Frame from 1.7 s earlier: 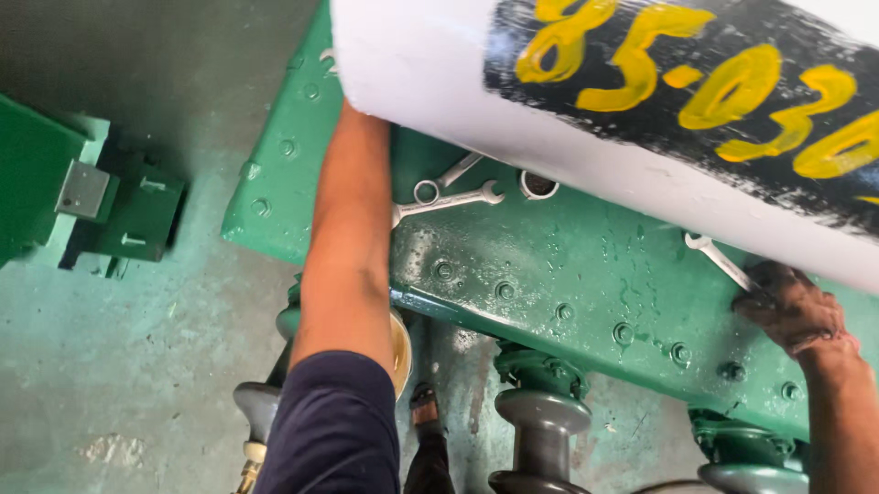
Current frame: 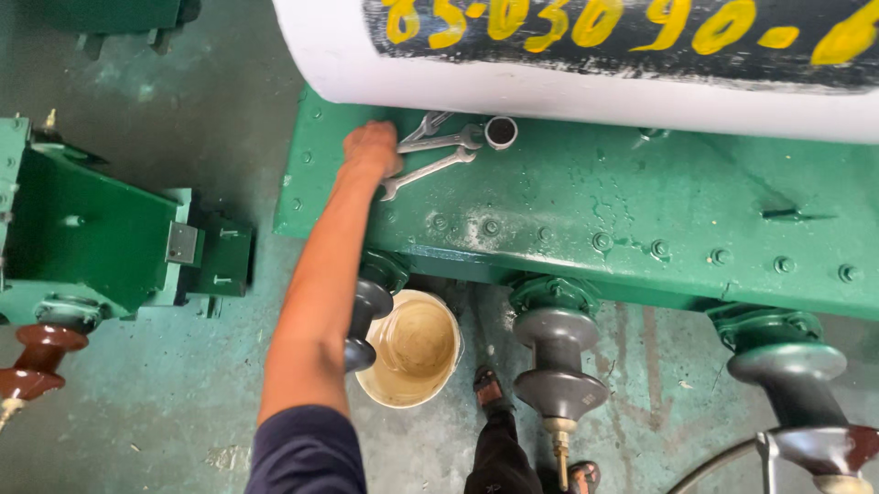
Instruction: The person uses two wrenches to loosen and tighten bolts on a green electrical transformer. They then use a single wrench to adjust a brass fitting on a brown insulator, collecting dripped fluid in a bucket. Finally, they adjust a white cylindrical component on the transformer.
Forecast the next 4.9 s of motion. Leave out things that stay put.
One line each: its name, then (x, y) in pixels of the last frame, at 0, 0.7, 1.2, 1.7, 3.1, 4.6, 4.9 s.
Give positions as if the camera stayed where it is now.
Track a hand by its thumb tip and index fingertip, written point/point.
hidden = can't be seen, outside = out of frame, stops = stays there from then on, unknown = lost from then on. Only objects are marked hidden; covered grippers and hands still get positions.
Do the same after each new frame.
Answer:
right hand: (727, 461)/(736, 457) outside outside outside outside unknown

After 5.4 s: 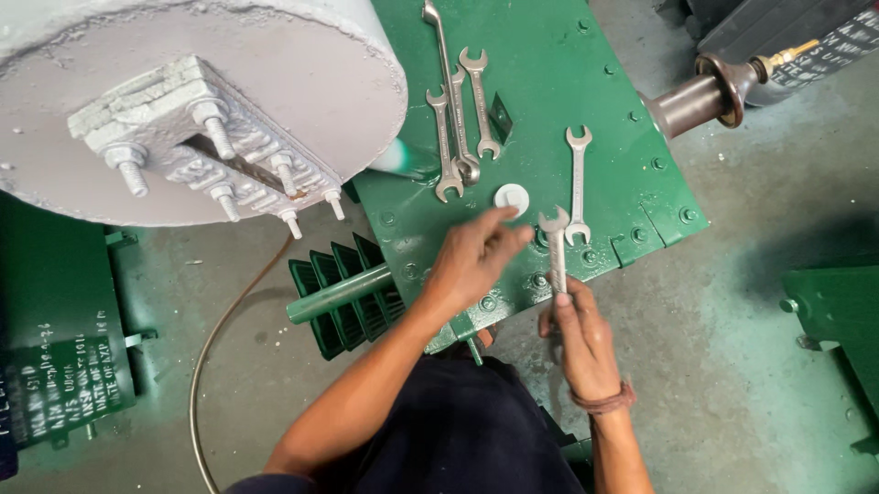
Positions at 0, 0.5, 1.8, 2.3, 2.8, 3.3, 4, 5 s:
silver open-end wrench: (559, 274) (380, 369) (405, 359) (402, 354) (364, 400) (492, 433) (522, 321) (530, 325)
long silver ring wrench: (449, 89) (473, 132) (564, 340) (561, 359) (631, 309) (600, 271) (592, 249) (575, 243)
left hand: (517, 213)/(510, 204) (384, 331)/(386, 311) (465, 328)/(463, 317) (464, 317)/(463, 316) (404, 376)/(415, 361) (504, 395)/(502, 378) (503, 308)/(497, 296) (469, 283)/(472, 284)
right hand: (556, 304)/(544, 285) (458, 125)/(476, 95) (546, 338)/(578, 344) (531, 338)/(565, 358) (599, 313)/(637, 317) (565, 285)/(602, 279) (557, 266)/(594, 252) (546, 260)/(583, 246)

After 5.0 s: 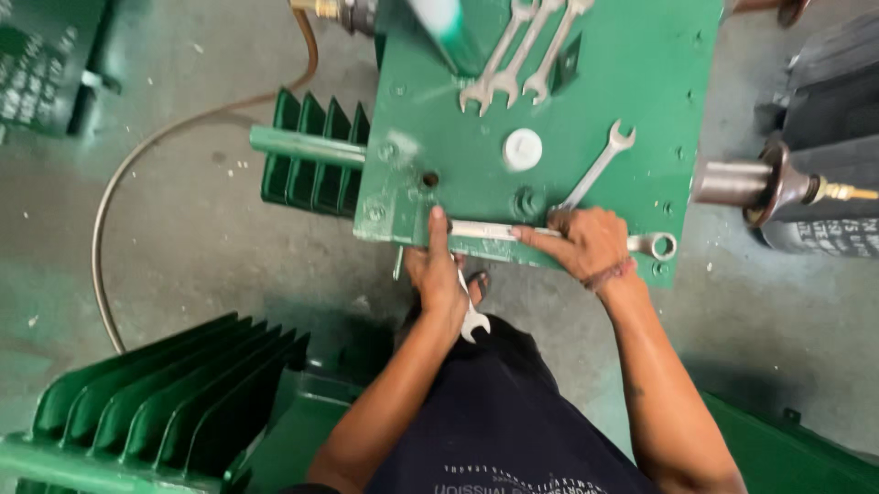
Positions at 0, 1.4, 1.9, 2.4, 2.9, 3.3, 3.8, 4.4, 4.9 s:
silver open-end wrench: (464, 288) (438, 288) (482, 303) (460, 301) (442, 290) (447, 290) (493, 305) (488, 303) (524, 313)
long silver ring wrench: (552, 236) (518, 252) (644, 249) (604, 261) (588, 231) (583, 244) (664, 260) (659, 252) (648, 247)
left hand: (436, 217)/(438, 222) (417, 193)/(418, 206) (482, 271)/(483, 254) (483, 259)/(482, 252) (484, 229)/(472, 227) (464, 249)/(465, 244) (501, 270)/(506, 256) (510, 274)/(516, 262) (526, 265)/(525, 255)
right hand: (516, 239)/(557, 250) (500, 239)/(521, 255) (642, 240)/(652, 267) (592, 256)/(621, 275) (563, 232)/(594, 245) (568, 246)/(599, 256) (647, 257)/(669, 268) (641, 250)/(667, 260) (631, 247)/(655, 251)

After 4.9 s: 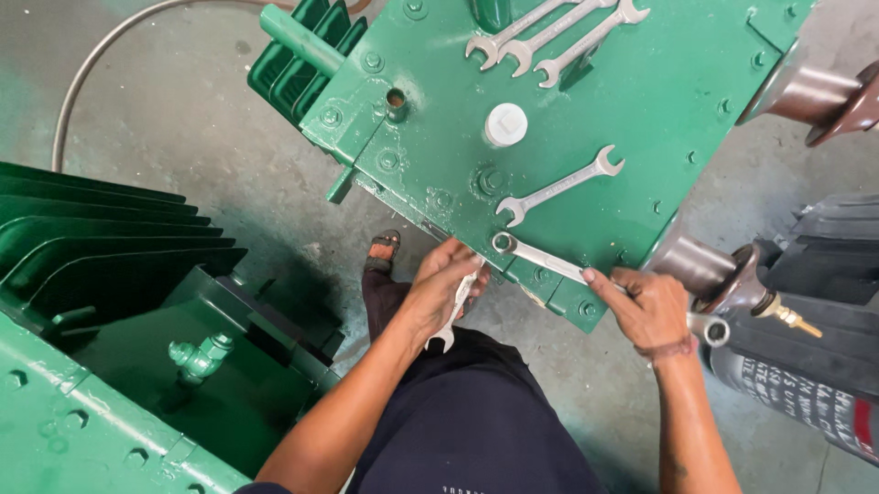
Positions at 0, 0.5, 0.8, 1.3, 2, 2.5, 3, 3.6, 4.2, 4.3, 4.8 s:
silver open-end wrench: (460, 295) (462, 280) (455, 272) (453, 271) (485, 311) (498, 324) (492, 300) (484, 290) (445, 330) (445, 336) (535, 303)
long silver ring wrench: (607, 285) (590, 277) (593, 259) (584, 287) (653, 322) (653, 247) (640, 260) (645, 266) (659, 72) (635, 43) (613, 65)
left hand: (483, 249)/(487, 240) (498, 219)/(481, 226) (490, 201)/(469, 214) (470, 231)/(474, 225) (512, 280)/(519, 275) (530, 285)/(526, 269) (514, 245)/(501, 252) (496, 247)/(496, 259) (468, 307)/(471, 295) (472, 316)/(474, 302) (545, 261)/(551, 244)
right hand: (591, 276)/(612, 294) (572, 257)/(595, 272) (565, 240)/(596, 255) (572, 275)/(595, 298) (638, 316)/(667, 336) (628, 256)/(672, 249) (603, 255)/(633, 263) (618, 261)/(637, 263) (634, 90)/(634, 87) (616, 66)/(625, 59) (593, 271)/(595, 267)

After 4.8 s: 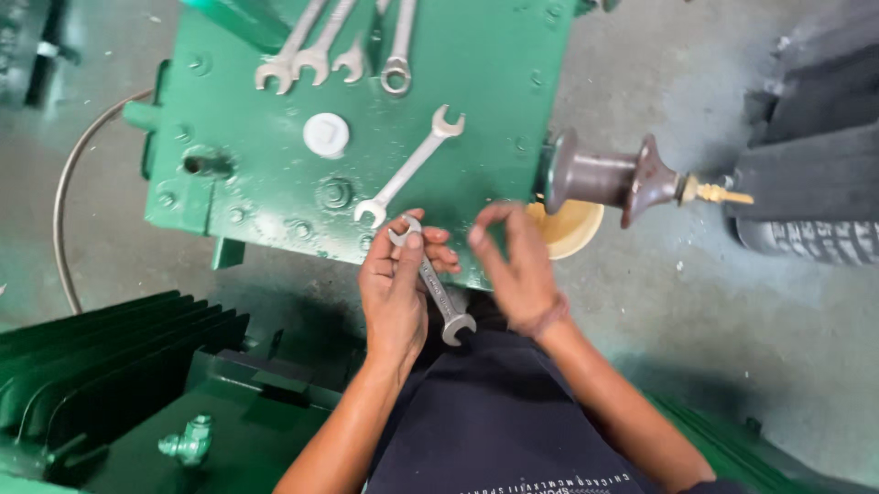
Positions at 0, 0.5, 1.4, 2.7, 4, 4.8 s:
silver open-end wrench: (431, 281) (517, 268) (507, 266) (502, 237) (559, 285) (504, 228)
silver open-end wrench: (409, 166) (409, 166) (410, 158) (436, 157) stops
left hand: (422, 239)/(429, 217) (505, 356)/(516, 337) (387, 192)/(391, 139) (496, 189)/(504, 178) (531, 303)/(540, 298) (462, 270)/(467, 263)
right hand: (486, 225)/(493, 218) (522, 258)/(518, 287) (510, 257)/(506, 255) (498, 217)/(482, 231) (596, 276)/(596, 278) (493, 209)/(488, 235)

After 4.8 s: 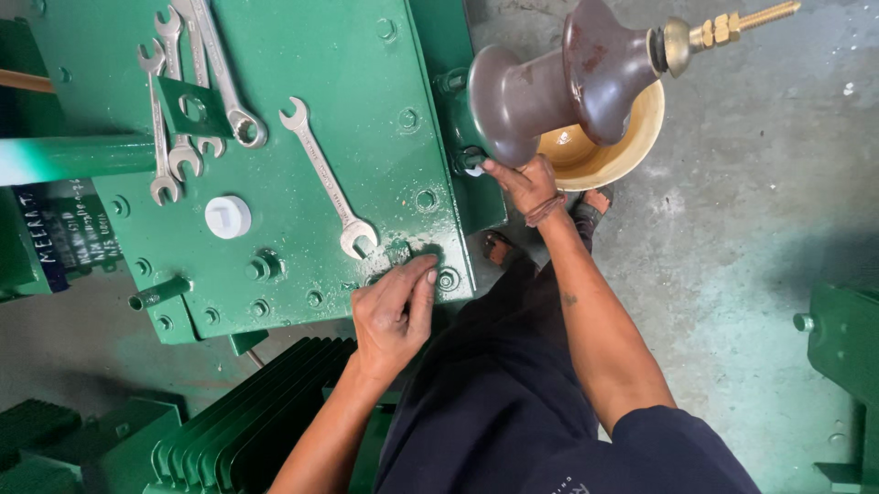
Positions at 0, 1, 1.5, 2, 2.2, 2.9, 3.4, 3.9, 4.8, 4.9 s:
silver open-end wrench: (511, 176) (500, 176) (623, 315) (561, 229) (537, 220) (660, 257) (545, 252) (636, 288) (556, 67) (505, 62)
left hand: (430, 270)/(431, 260) (436, 246)/(440, 235) (725, 32)/(714, 12) (559, 24)/(558, 2) (484, 87)/(492, 64) (632, 294)/(627, 295) (528, 287)/(566, 315) (629, 304)/(616, 304) (540, 180)/(532, 162) (476, 190)/(471, 171)
right hand: (485, 163)/(501, 190) (477, 156)/(491, 187) (618, 288)/(608, 323) (546, 206)/(551, 239) (523, 196)/(529, 234) (713, 216)/(679, 236) (563, 248)/(582, 203) (623, 304)/(632, 281) outside/(541, 19) outside/(514, 19)

